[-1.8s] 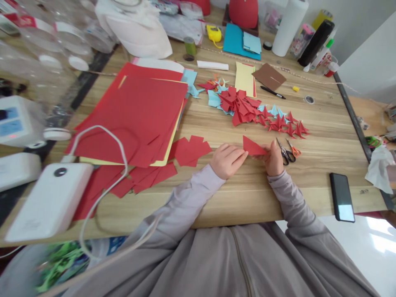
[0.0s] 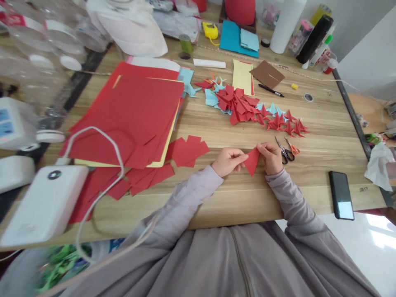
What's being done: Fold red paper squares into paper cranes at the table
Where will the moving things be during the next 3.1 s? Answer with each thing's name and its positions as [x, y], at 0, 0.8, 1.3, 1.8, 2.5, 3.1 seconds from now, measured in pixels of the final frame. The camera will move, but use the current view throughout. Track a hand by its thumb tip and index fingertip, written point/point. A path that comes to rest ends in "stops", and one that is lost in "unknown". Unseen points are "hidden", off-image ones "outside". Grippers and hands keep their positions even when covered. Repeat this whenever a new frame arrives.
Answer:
small red folded paper square: [252, 160] [246, 142] [247, 145] stops
left hand: [252, 157]/[247, 163] [246, 149]/[244, 154] [243, 151]/[244, 144] [243, 154]/[247, 153] [238, 151]/[244, 152] [239, 152]/[245, 153]
right hand: [257, 145]/[257, 152] [250, 150]/[253, 153] [252, 149]/[253, 143] [248, 154]/[245, 152] [261, 148]/[258, 152] [254, 151]/[251, 151]

